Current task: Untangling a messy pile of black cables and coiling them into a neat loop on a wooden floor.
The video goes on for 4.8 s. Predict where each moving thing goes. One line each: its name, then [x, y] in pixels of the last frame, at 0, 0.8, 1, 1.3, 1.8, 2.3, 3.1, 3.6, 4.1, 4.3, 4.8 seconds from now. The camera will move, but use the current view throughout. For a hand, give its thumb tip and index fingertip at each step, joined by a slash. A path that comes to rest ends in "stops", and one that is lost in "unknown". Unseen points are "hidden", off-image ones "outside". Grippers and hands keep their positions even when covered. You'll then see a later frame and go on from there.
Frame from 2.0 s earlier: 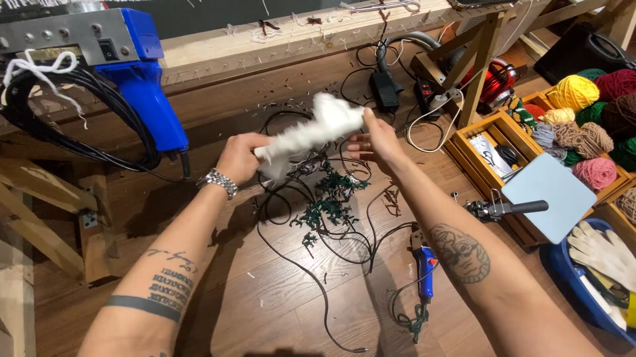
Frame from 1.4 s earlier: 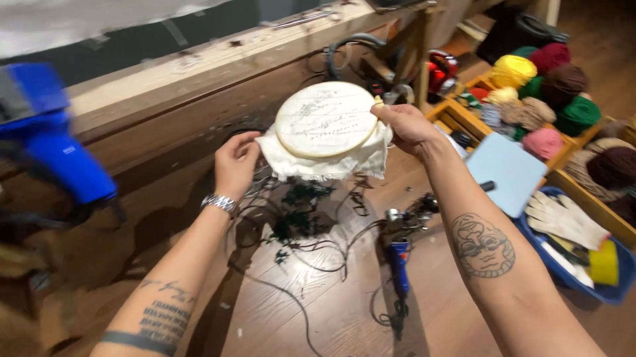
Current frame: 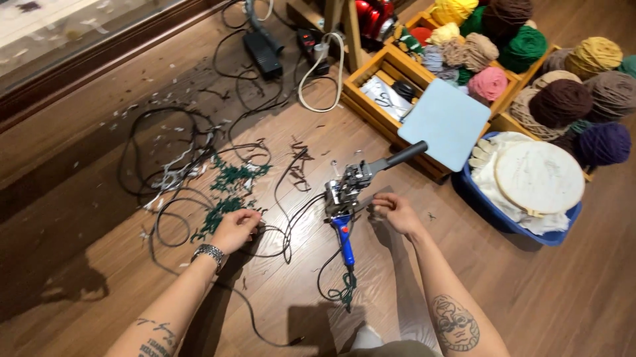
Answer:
long black power cable: [199, 174] [247, 209] [247, 215] [249, 217] [247, 211] [250, 209] [232, 219] stops
long dark green yarn strand: [345, 293] [345, 293] [345, 293] [345, 293] [345, 293] [312, 283] [314, 293] [267, 284] [178, 248] [155, 251] [174, 243]
left hand: [258, 217]/[259, 216] [236, 276]/[231, 267] [238, 286]/[222, 287] [276, 289]/[263, 285] [347, 307]/[348, 282] [294, 286]/[293, 283] [305, 322]/[299, 320] [235, 277]/[234, 283] [135, 242]/[138, 243] [115, 252]/[111, 254] [238, 245]/[241, 220]
right hand: [373, 208]/[375, 197] [396, 204]/[392, 204] [385, 219]/[382, 222] [408, 220]/[408, 221] [361, 252]/[360, 247] [361, 261]/[363, 261] [317, 236]/[346, 217] [316, 254]/[330, 254] [309, 264]/[330, 269] [314, 252]/[330, 257] [294, 250]/[298, 243]

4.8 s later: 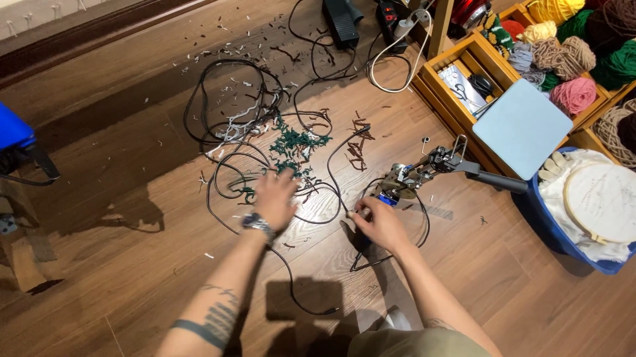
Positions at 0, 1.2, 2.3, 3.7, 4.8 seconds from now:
long black power cable: [298, 178] [290, 178] [278, 182] [273, 124] [275, 128]
long dark green yarn strand: [237, 188] [202, 184] [190, 204] hidden [88, 204]
left hand: [294, 204]/[301, 180] [171, 158]/[155, 162] [146, 246]/[140, 233] [69, 191]/[91, 190] [179, 148]/[165, 145]
right hand: [352, 220]/[355, 213] [347, 208]/[351, 203] [299, 169]/[296, 178] [327, 66]/[321, 76] [343, 83]/[329, 93]

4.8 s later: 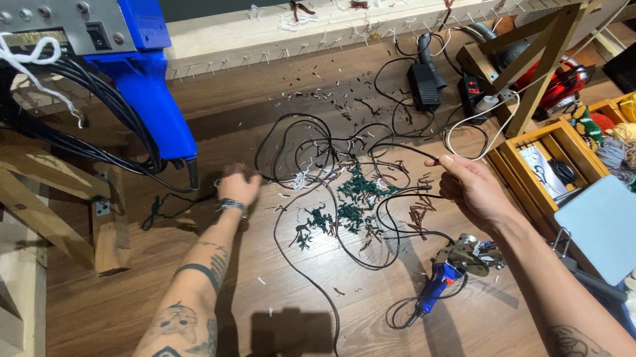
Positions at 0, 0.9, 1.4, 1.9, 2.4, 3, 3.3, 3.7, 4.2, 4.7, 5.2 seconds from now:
long black power cable: [363, 183] [363, 191] [367, 194] [380, 178] [377, 173] [442, 246] [537, 268] [551, 324] [452, 272] [442, 233] [432, 261]
white yarn strand: [301, 177] [228, 184] [219, 187] stops
left hand: [259, 177]/[246, 171] [207, 179]/[203, 187] [297, 201]/[287, 184] [272, 163]/[270, 165] [337, 177]/[335, 151] [421, 254]/[443, 254] [311, 168]/[316, 174] [422, 273]/[447, 235] [455, 246]/[443, 237] [450, 230]/[448, 230] [457, 258]/[456, 256]
right hand: [444, 159]/[426, 164] [465, 138]/[459, 146] [499, 124]/[482, 123] [529, 125]/[508, 130] [468, 190]/[462, 190] [451, 209]/[459, 221] [547, 263]/[566, 250] [621, 287]/[620, 261] [590, 252]/[598, 234] [537, 222]/[530, 210] [491, 248]/[487, 221]

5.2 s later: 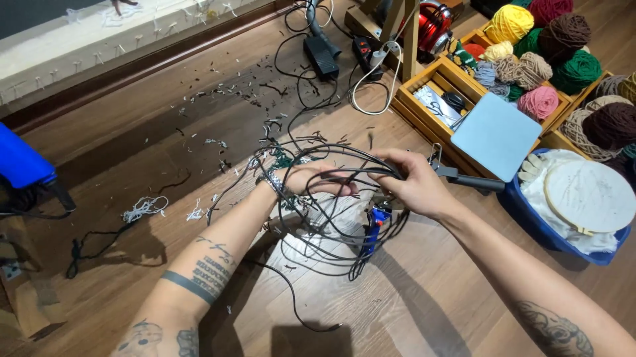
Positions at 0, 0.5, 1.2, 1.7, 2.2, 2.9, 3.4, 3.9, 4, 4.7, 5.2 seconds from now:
long black power cable: [333, 203] [321, 213] [346, 279] [321, 305] [325, 342] [309, 301] [310, 296] [337, 296] [339, 297] [340, 303] [342, 303]
left hand: [355, 195]/[356, 194] [342, 185]/[351, 188] [315, 194]/[324, 189] [341, 254]/[354, 233] [254, 211]/[263, 201] [315, 229]/[310, 216] [327, 201]/[326, 201] [385, 149]/[385, 161] [380, 152]/[379, 161] [437, 123]/[440, 128] [498, 142]/[497, 148]
right hand: [369, 175]/[361, 154] [371, 197]/[372, 186] [374, 256]/[392, 267] [433, 202]/[416, 203] [531, 258]/[565, 250] [385, 233]/[390, 238] [380, 218]/[383, 217] [402, 228]/[399, 233] [397, 231]/[395, 234] [416, 227]/[414, 233] [450, 207]/[438, 220]

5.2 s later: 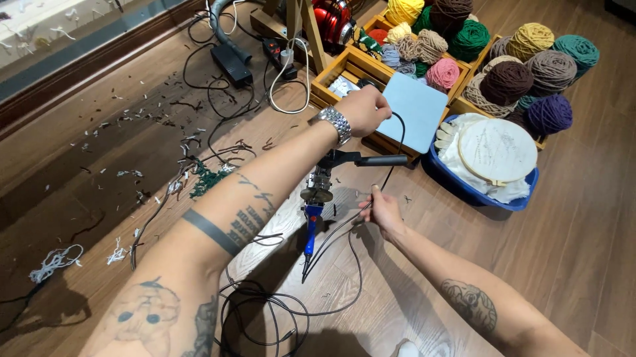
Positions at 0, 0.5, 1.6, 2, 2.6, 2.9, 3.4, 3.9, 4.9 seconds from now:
long black power cable: [283, 302] [277, 306] [256, 290] [253, 296] [247, 297] [245, 298] [243, 293] [237, 288] [238, 269]
left hand: [388, 115]/[390, 120] [351, 177]/[361, 185] [275, 242]/[282, 246] [270, 258]/[266, 248] [222, 219]/[203, 196] [225, 197]/[221, 177] [213, 219]/[208, 230] [216, 196]/[219, 208] [190, 182]/[195, 191]
right hand: [372, 184]/[366, 199] [381, 205]/[375, 219] [283, 197]/[278, 200] [281, 219]/[286, 231] [283, 222]/[282, 217] [264, 214]/[249, 211] [254, 196]/[256, 210] [234, 215]/[238, 201] [243, 183]/[250, 192]

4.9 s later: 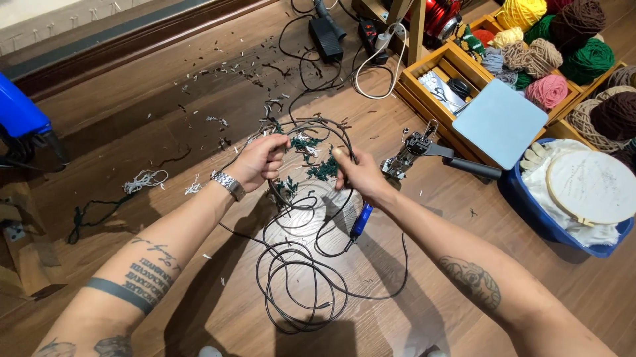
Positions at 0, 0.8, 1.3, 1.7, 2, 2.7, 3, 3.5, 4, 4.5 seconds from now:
long black power cable: [308, 228] [305, 239] [308, 228] [303, 219] [303, 209] [305, 215] [304, 209] [301, 193] [312, 192] [304, 187]
left hand: [287, 137]/[288, 146] [276, 173]/[278, 185] [284, 186]/[286, 188] [282, 155]/[273, 161] [290, 125]/[286, 147] [286, 165]/[289, 173] [293, 144]/[297, 155] [272, 127]/[278, 136] [288, 127]/[285, 139] [273, 142]/[270, 151]
right hand: [333, 150]/[335, 160] [316, 195]/[323, 198] [328, 149]/[336, 169] [326, 155]/[336, 173] [314, 163]/[328, 176] [340, 152]/[348, 166] [324, 175]/[320, 182] [330, 172]/[308, 190] [319, 211]/[317, 214] [333, 150]/[323, 134]

